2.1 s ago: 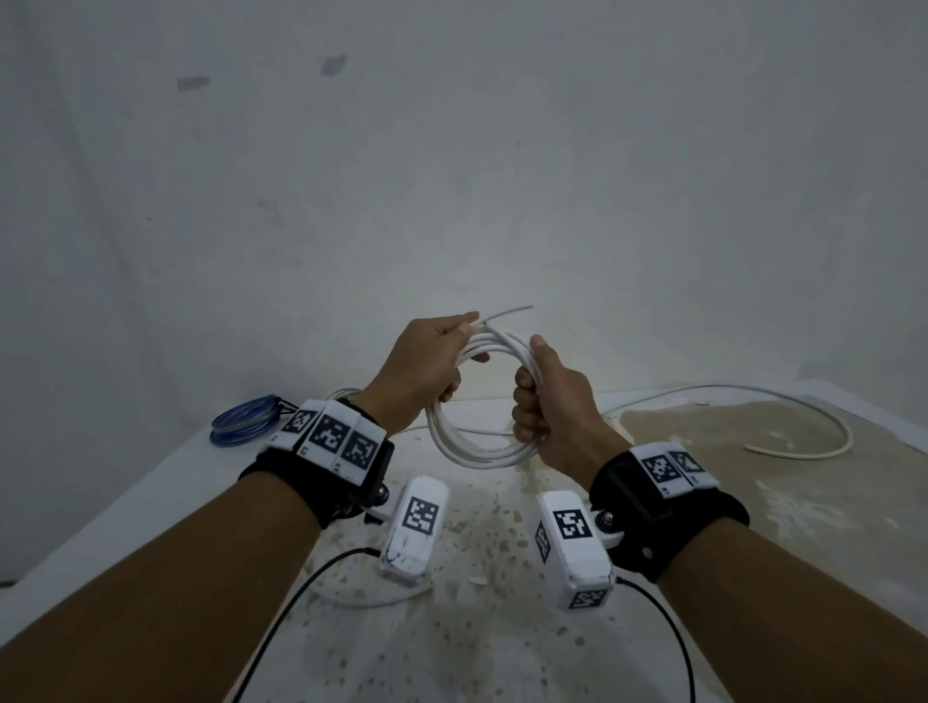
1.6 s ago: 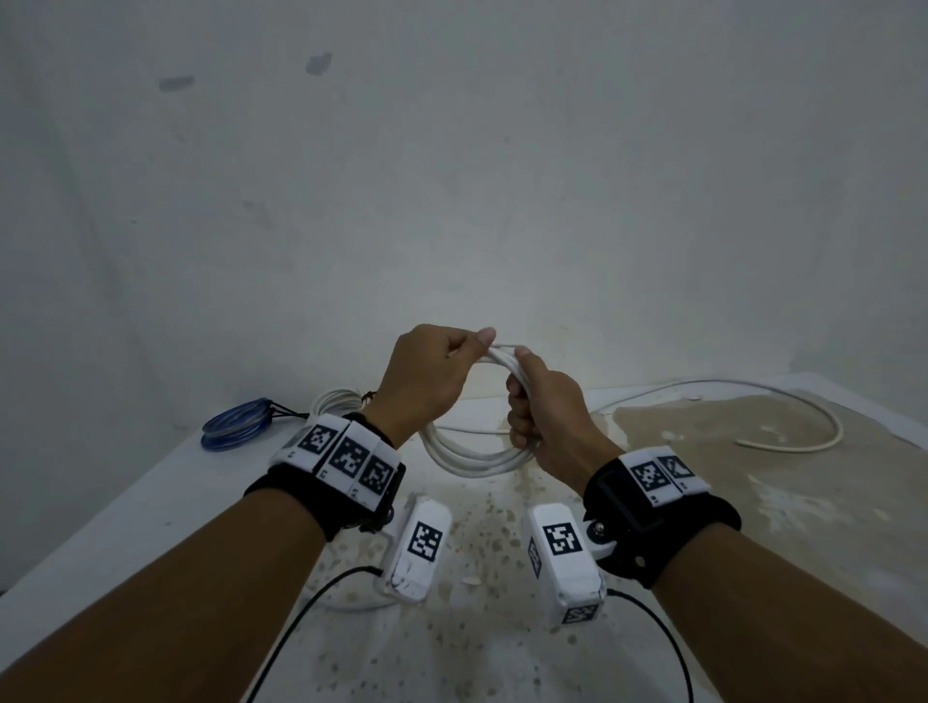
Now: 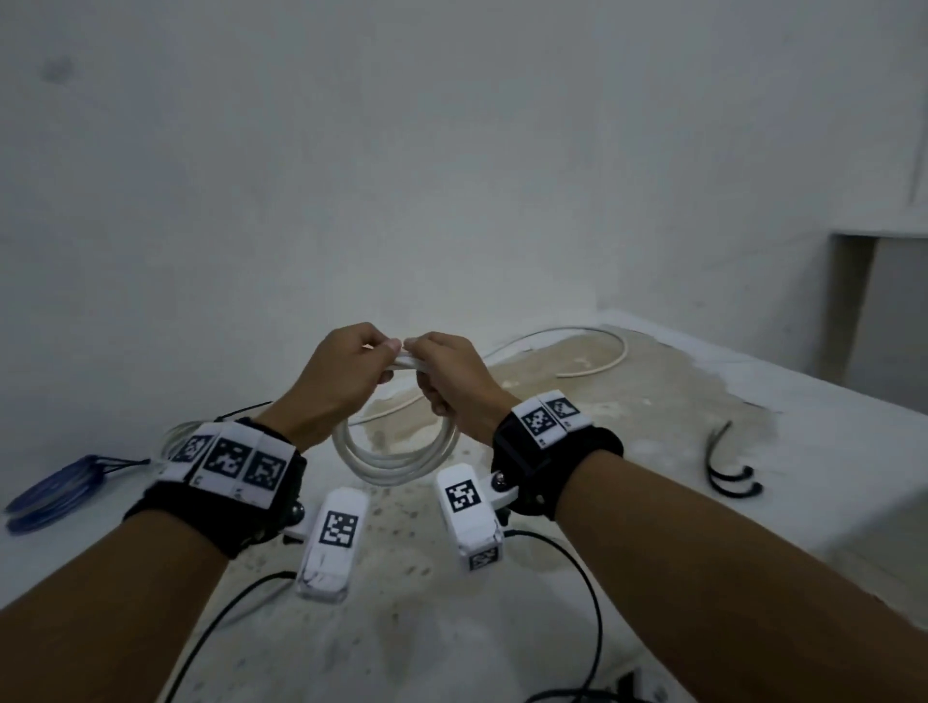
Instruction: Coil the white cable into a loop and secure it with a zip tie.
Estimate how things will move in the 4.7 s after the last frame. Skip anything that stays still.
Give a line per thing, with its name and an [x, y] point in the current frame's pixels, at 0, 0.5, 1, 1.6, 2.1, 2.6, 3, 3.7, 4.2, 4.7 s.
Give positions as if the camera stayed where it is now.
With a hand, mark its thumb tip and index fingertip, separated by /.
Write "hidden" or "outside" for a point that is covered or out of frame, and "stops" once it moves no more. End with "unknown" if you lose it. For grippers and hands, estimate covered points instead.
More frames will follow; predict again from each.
white cable: [396, 420] [519, 437] [496, 435] [456, 427] [265, 440] [289, 413] [287, 422] [273, 426] stops
black zip tie: [713, 461] hidden hidden [558, 363] [237, 401] [266, 352] [257, 356] [241, 382] [245, 388] [243, 391]
left hand: [393, 334]/[396, 356] [524, 350]/[523, 371] [498, 346]/[498, 366] [453, 340]/[450, 362] [253, 360]/[250, 380] [259, 355]/[267, 355] [261, 372]/[268, 385] [238, 374]/[250, 387] stops
right hand: [411, 344]/[413, 364] [699, 431]/[702, 423] [706, 455]/[709, 444] [587, 331]/[579, 332] [275, 349]/[277, 344] [265, 347]/[268, 352] [273, 357]/[264, 345] [255, 354]/[252, 354] [257, 365]/[258, 364] [261, 370]/[260, 371]

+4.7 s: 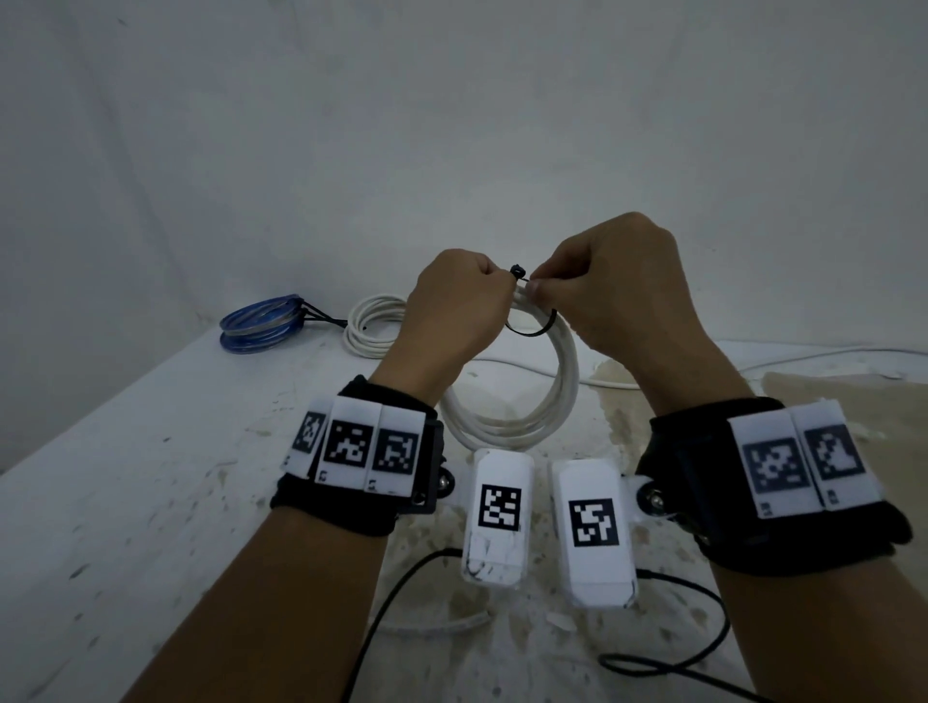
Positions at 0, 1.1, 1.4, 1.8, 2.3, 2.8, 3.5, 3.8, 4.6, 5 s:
white cable: [509, 370] [504, 372] [497, 358] [530, 367] [574, 393] [585, 397] [570, 395] [582, 391] [589, 396] [592, 405]
black zip tie: [531, 313] [534, 314] [547, 311] [558, 303] [600, 287] [584, 264] [558, 265] [581, 258] [605, 267] [598, 277]
left hand: [500, 277]/[501, 298] [504, 277]/[515, 297] [530, 265]/[539, 283] [549, 267]/[566, 288] [580, 290]/[592, 323] [560, 294]/[578, 309] [543, 300]/[554, 315] [560, 281]/[590, 300] [580, 279]/[582, 317] [577, 294]/[586, 328]
right hand: [533, 277]/[530, 278] [530, 274]/[533, 278] [527, 265]/[565, 260] [567, 256]/[562, 268] [615, 228]/[604, 259] [577, 229]/[592, 255] [540, 252]/[561, 259] [561, 240]/[589, 258] [583, 244]/[613, 266] [582, 256]/[606, 274]

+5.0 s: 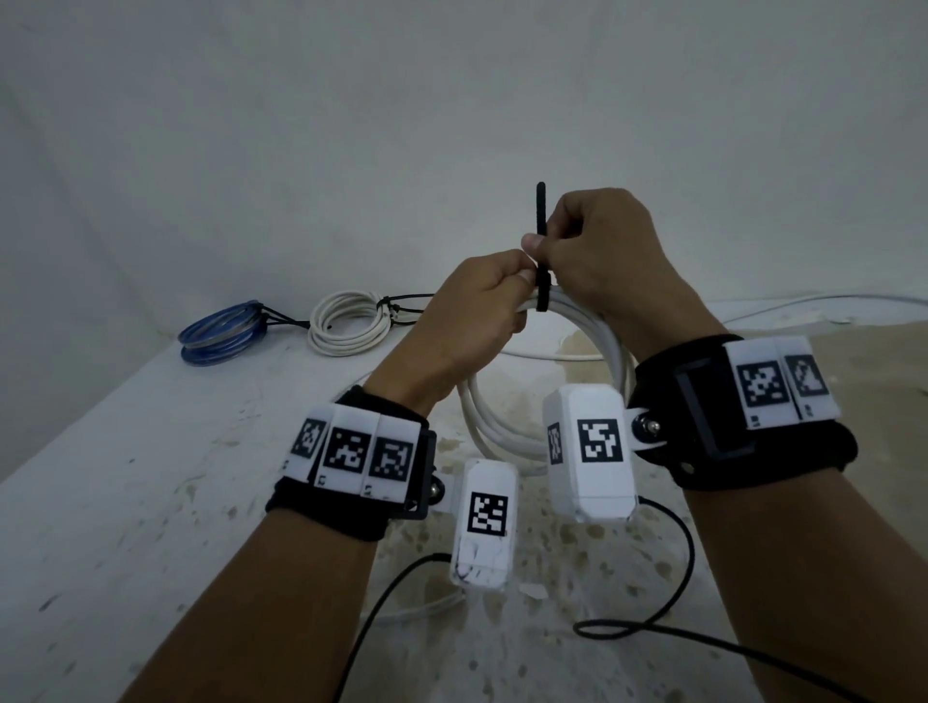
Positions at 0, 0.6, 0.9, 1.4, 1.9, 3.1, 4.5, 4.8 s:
white cable: [544, 380] [448, 375] [387, 369] [310, 306] [303, 280] [330, 304] stops
black zip tie: [542, 252] [484, 273] [457, 235] [455, 241] [427, 258] [440, 317] stops
white cable: [583, 358] [583, 358] [583, 358] [583, 358] [583, 358] [365, 363] [545, 375] [505, 319]
left hand: [522, 272]/[532, 304] [441, 228]/[449, 265] [358, 162]/[376, 233] [249, 267]/[271, 289] [270, 266]/[282, 286] [296, 450]/[284, 463] [441, 308]/[459, 310] [480, 245]/[489, 243]
right hand: [526, 233]/[550, 249] [445, 202]/[448, 295] [370, 190]/[412, 233] [386, 208]/[357, 248] [361, 246]/[348, 273] [429, 352]/[455, 375] [584, 227]/[552, 258] [518, 219]/[514, 233]

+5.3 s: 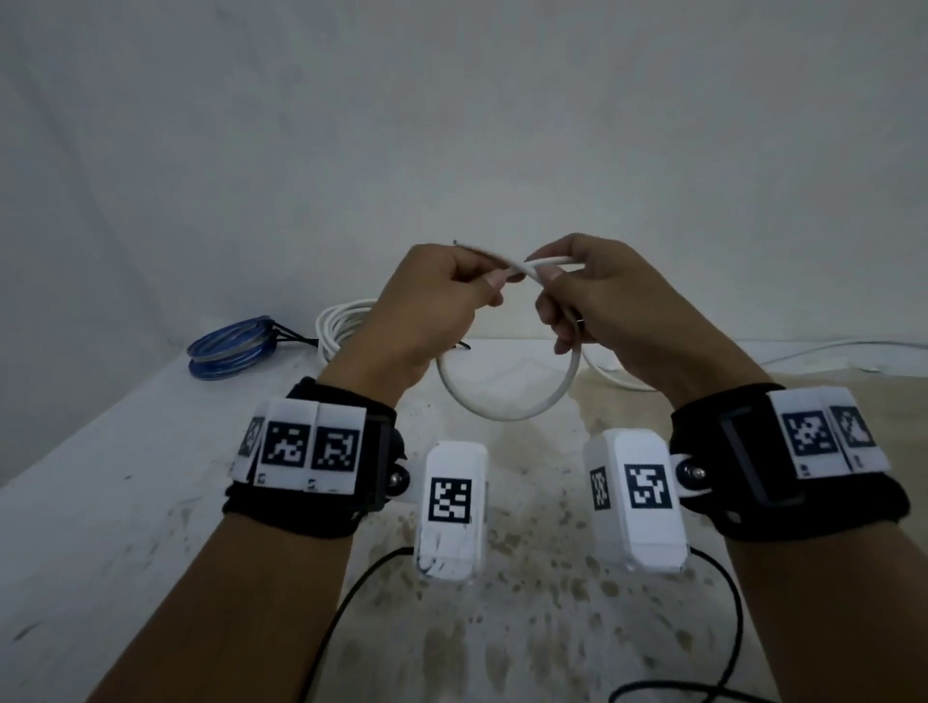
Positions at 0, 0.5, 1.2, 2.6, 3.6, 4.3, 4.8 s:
white cable: [510, 341] [507, 335] [504, 323] [496, 351] [824, 119] [743, 275] [641, 300]
left hand: [501, 267]/[524, 265] [502, 268]/[513, 267] [472, 234]/[502, 249] [514, 249]/[508, 287] [708, 268]/[729, 256] [671, 128]/[742, 155] [597, 174]/[630, 185]
right hand: [542, 261]/[526, 269] [535, 254]/[527, 271] [544, 239]/[530, 244] [511, 271]/[516, 323] outside [920, 153]/[901, 229] [765, 178]/[760, 247]

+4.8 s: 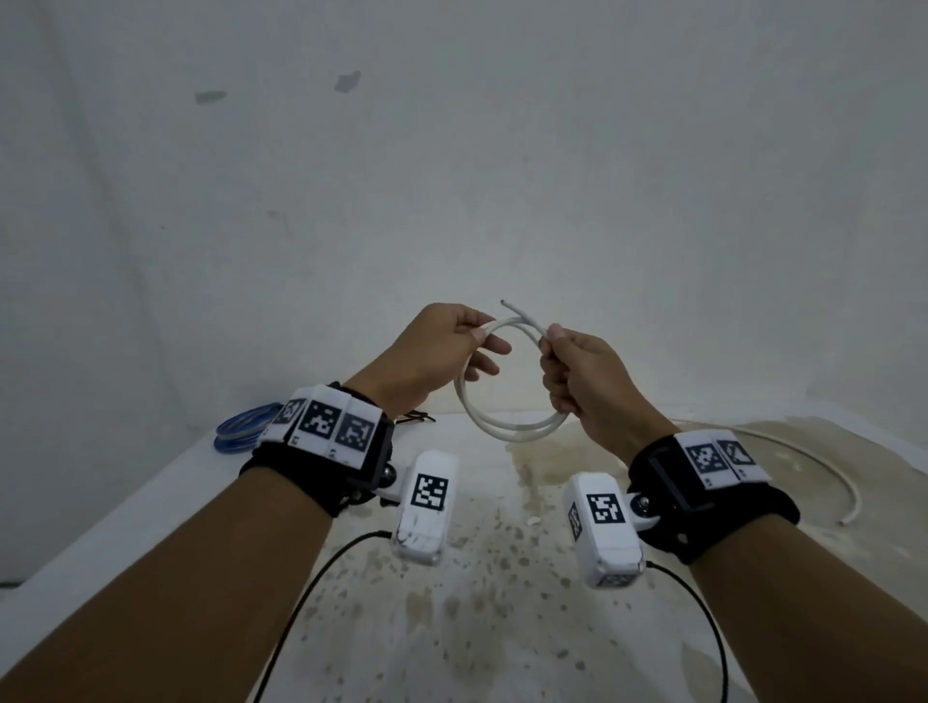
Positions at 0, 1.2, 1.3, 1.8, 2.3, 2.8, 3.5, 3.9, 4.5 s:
white cable: [512, 380] [474, 391] [471, 388] [460, 356] [470, 333] [499, 260] [635, 316] [574, 335] [510, 345]
left hand: [481, 327]/[496, 330] [477, 315]/[486, 343] [473, 311]/[482, 341] [459, 284]/[471, 315] [419, 288]/[440, 314] [510, 370]/[537, 413] [574, 360]/[572, 347] [519, 323]/[532, 330] [460, 333]/[478, 315]
right hand: [551, 326]/[548, 356] [536, 309]/[536, 331] [518, 306]/[509, 326] [488, 315]/[469, 323] [491, 265]/[503, 309] [543, 216]/[536, 259] [691, 255]/[688, 302] [634, 283]/[638, 333] [569, 295]/[570, 341]

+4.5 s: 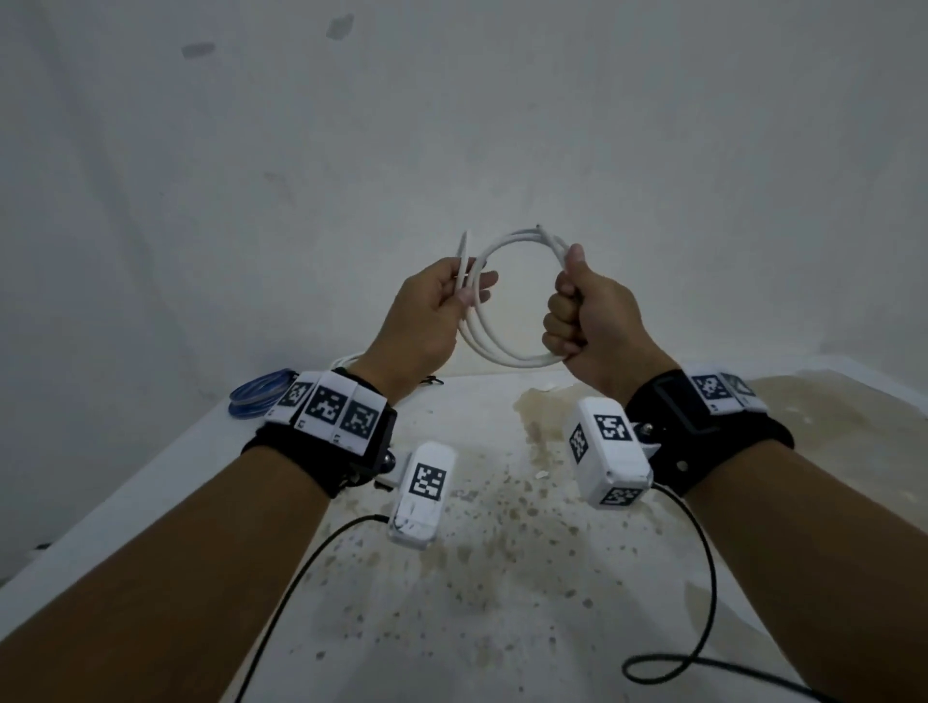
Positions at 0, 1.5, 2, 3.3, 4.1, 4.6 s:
white cable: [516, 299] [487, 340] [470, 336] [536, 264] [533, 310] [492, 326]
left hand: [465, 288]/[483, 270] [505, 276]/[513, 284] [478, 249]/[481, 284] [497, 334]/[522, 348] [477, 265]/[501, 284] [452, 256]/[476, 253]
right hand: [576, 245]/[577, 292] [503, 280]/[531, 325] [537, 240]/[525, 270] [610, 237]/[578, 260] [590, 269]/[571, 300] [543, 263]/[535, 302]

